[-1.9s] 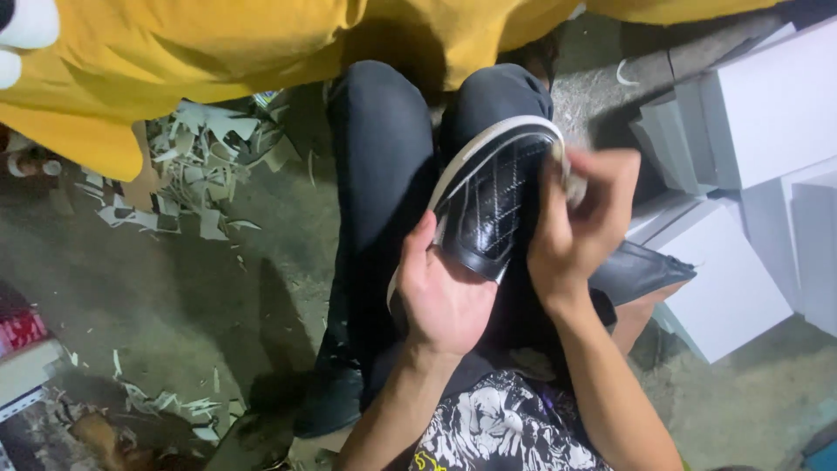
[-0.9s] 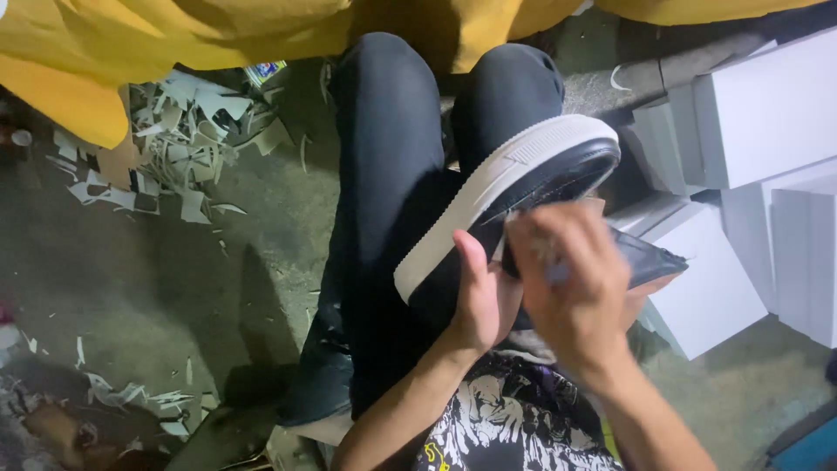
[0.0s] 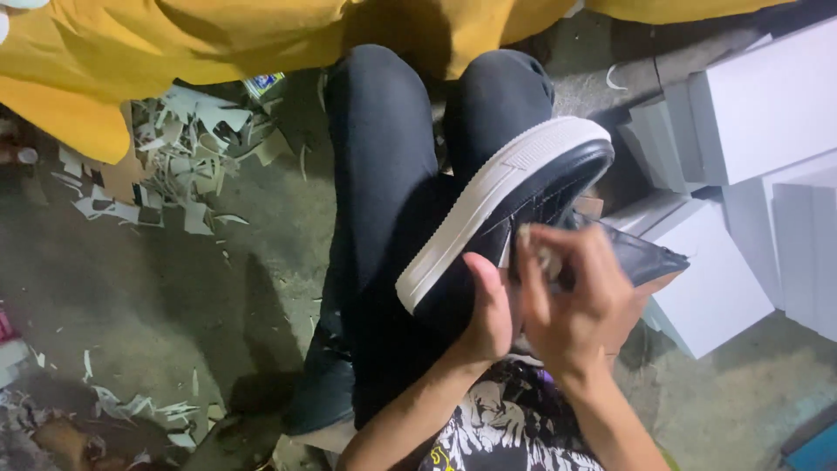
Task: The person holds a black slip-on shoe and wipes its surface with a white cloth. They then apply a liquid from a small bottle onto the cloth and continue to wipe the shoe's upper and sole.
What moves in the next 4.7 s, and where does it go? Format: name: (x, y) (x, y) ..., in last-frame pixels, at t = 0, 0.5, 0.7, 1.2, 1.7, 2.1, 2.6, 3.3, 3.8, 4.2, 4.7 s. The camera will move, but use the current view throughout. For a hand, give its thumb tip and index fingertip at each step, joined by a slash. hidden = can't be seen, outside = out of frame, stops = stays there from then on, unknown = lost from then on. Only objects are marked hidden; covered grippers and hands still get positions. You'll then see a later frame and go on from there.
black slip-on shoe with white sole: (497, 220) (500, 226) (500, 217) (498, 218) (497, 242) (491, 261) (480, 250) (473, 247) stops
folded off-white cloth: (540, 253) (546, 260) (544, 258) (544, 258) (645, 194) (518, 297) (507, 277) (516, 284) (548, 255) (528, 278) (551, 251)
left hand: (476, 259)/(560, 245) (488, 269)/(573, 255) (494, 270)/(558, 236) (492, 273)/(552, 239) (505, 289)/(513, 270) (485, 326)/(498, 324) (491, 303)/(504, 304) (493, 298)/(502, 304) (491, 298)/(454, 302) (487, 297)/(498, 293) (492, 293)/(457, 297)
right hand: (532, 227)/(540, 229) (520, 239)/(540, 242) (517, 243)/(542, 233) (506, 257)/(543, 233) (619, 188)/(633, 183) (505, 296)/(521, 278) (520, 253)/(506, 249) (511, 267)/(501, 259) (527, 244)/(508, 247) (512, 255)/(506, 251) (537, 241)/(510, 240)

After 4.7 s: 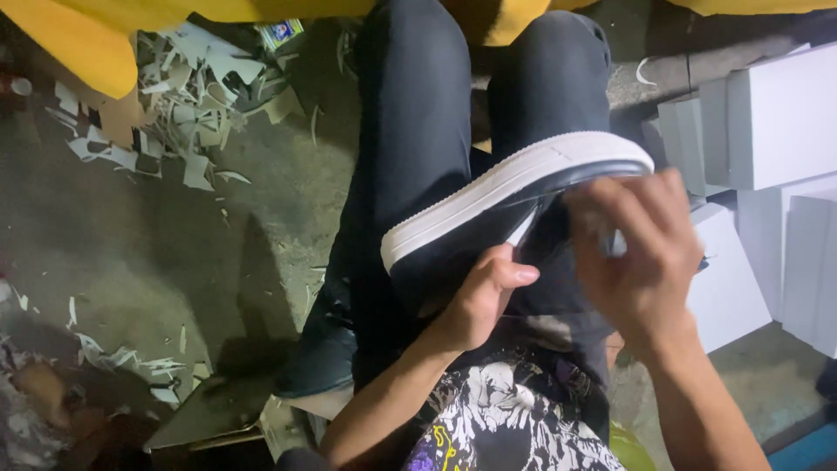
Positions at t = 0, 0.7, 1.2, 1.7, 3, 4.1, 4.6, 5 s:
black slip-on shoe with white sole: (511, 217) (514, 218) (511, 220) (514, 230) (518, 237) (538, 207) (543, 205) (580, 186)
folded off-white cloth: (602, 233) (591, 226) (552, 241) (739, 176) (560, 275) hidden (546, 251) (680, 255)
left hand: (526, 274)/(486, 275) (533, 273)/(506, 280) (532, 270)/(507, 283) (527, 275)/(508, 301) (534, 289)/(563, 305) (487, 202)/(553, 203) (488, 193)/(564, 173) (480, 161)/(576, 146)
right hand: (586, 222)/(557, 219) (583, 218)/(562, 217) (579, 223)/(553, 225) (678, 170)/(704, 166) (564, 248)/(553, 254) (542, 242)/(528, 246) (563, 227)/(542, 237) (664, 241)/(667, 226)

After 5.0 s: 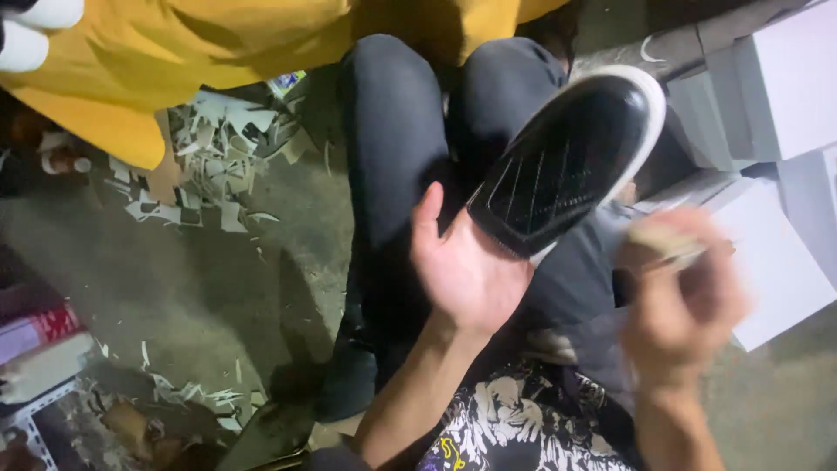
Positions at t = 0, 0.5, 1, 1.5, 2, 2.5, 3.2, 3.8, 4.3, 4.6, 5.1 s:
black slip-on shoe with white sole: (539, 190) (551, 177) (519, 217) (508, 189) (509, 183) (516, 187) (515, 190) (510, 186) (511, 190) (509, 183) (514, 192)
folded off-white cloth: (660, 246) (570, 228) (663, 187) (543, 214) (556, 217) (551, 221) (548, 225) (616, 189) (560, 209) (537, 222) (593, 231)
left hand: (437, 179)/(529, 151) (451, 179)/(542, 149) (400, 237)/(495, 173) (427, 216)/(498, 169) (418, 206)/(494, 158) (423, 191)/(505, 150) (424, 199)/(491, 150) (405, 177)/(490, 138) (413, 182)/(500, 142) (410, 180)/(501, 139) (400, 186)/(501, 153)
right hand: (640, 234)/(645, 217) (558, 230)/(564, 221) (653, 177)/(653, 169) (555, 194)/(553, 189) (560, 206)/(561, 205) (581, 206)/(562, 203) (562, 231)/(540, 223) (592, 201)/(587, 187) (554, 212)/(545, 214) (556, 206)/(547, 206) (591, 217)/(584, 214)

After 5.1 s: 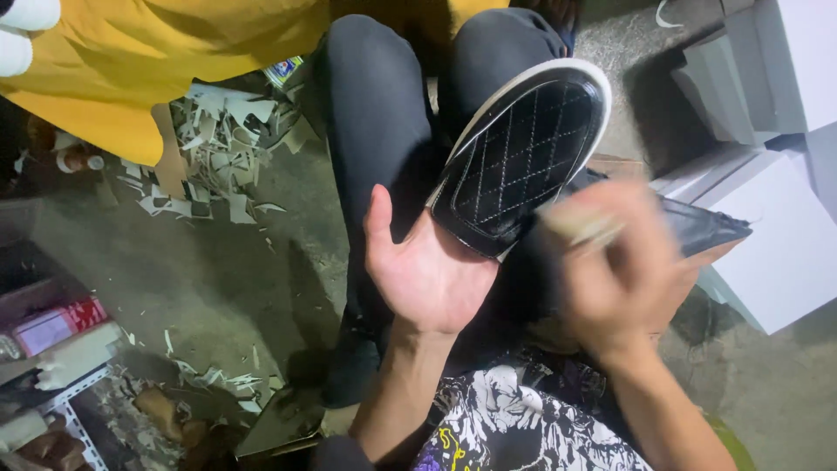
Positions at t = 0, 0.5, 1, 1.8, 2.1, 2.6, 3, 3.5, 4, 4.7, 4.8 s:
black slip-on shoe with white sole: (500, 186) (518, 215) (505, 210) (521, 219) (521, 217) (504, 281) (477, 267) (480, 254) (478, 248) stops
folded off-white cloth: (582, 225) (614, 226) (515, 247) (601, 222) (557, 241) (753, 236) (480, 320) (483, 281) (505, 246) (480, 282) (501, 258)
left hand: (381, 184)/(486, 145) (474, 257)/(540, 211) (479, 265)/(562, 227) (517, 297)/(526, 260) (519, 291)/(537, 317) (490, 362)/(505, 363) (483, 317)/(483, 346) (491, 296)/(499, 301) (489, 292)/(500, 292) stops
right hand: (580, 211)/(573, 207) (604, 213)/(602, 205) (549, 224)/(537, 215) (583, 218)/(610, 213) (555, 234)/(553, 244) (725, 234)/(748, 231) (476, 309)/(481, 293) (484, 275)/(482, 272) (500, 243)/(501, 252) (495, 247)/(493, 273) (499, 253)/(492, 276)

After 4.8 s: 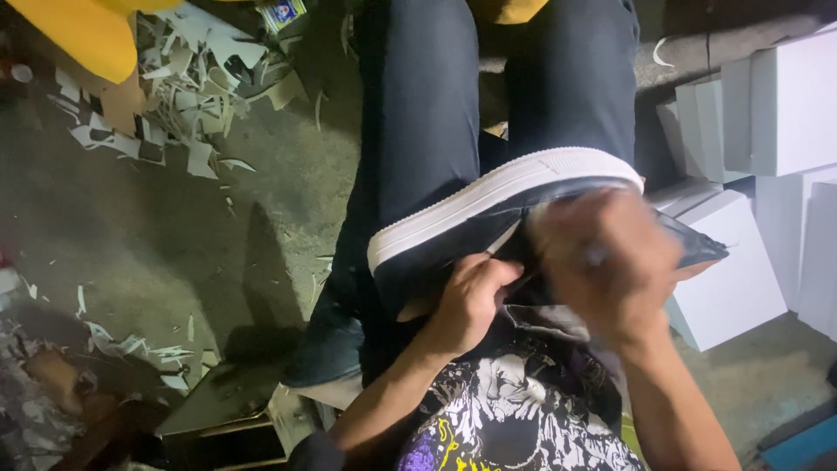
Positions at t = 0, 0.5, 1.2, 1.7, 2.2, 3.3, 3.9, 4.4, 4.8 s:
folded off-white cloth: (556, 233) (545, 238) (539, 253) (610, 209) (676, 257) (667, 233) (565, 229) (572, 226) (578, 214)
left hand: (504, 278)/(516, 281) (504, 276)/(507, 297) (502, 281)/(499, 290) (507, 266)/(488, 287) (489, 298)/(486, 300) (482, 272)/(504, 286) (495, 291)/(477, 328) (524, 267)/(542, 245) (529, 254)/(546, 245)
right hand: (551, 229)/(546, 251) (553, 223)/(550, 229) (533, 238)/(536, 241) (602, 193)/(610, 198) (661, 260)/(671, 234) (638, 222)/(643, 211) (576, 215)/(579, 204) (574, 217)/(573, 201) (593, 216)/(570, 207)

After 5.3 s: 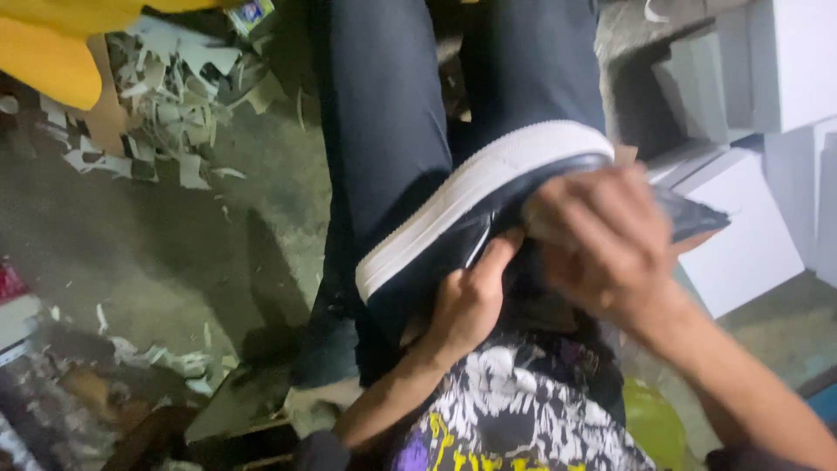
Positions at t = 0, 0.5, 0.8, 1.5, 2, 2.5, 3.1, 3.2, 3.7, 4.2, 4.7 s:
black slip-on shoe with white sole: (476, 225) (475, 224) (471, 244) (474, 227) (475, 226) (475, 221) (471, 228) (473, 221) (471, 221) (470, 219) (476, 234)
folded off-white cloth: (547, 220) (554, 211) (616, 231) (559, 202) (549, 220) (558, 208) (536, 234) (544, 221) (548, 223) (535, 224) (643, 200)
left hand: (511, 252)/(528, 257) (496, 267)/(523, 241) (497, 279)/(504, 258) (501, 275)/(499, 246) (490, 247)/(518, 226) (499, 245)/(525, 220) (497, 251)/(527, 232) (497, 256)/(524, 242) (494, 262)/(514, 246) (496, 257)/(516, 249) (484, 263)/(512, 225)
right hand: (569, 219)/(543, 203) (560, 219)/(543, 206) (588, 229)/(596, 212) (546, 198)/(561, 212) (527, 211)/(542, 217) (536, 209)/(547, 219) (534, 215)/(537, 216) (529, 217)/(526, 213) (534, 211)/(533, 209) (531, 213)/(530, 211) (631, 190)/(636, 196)

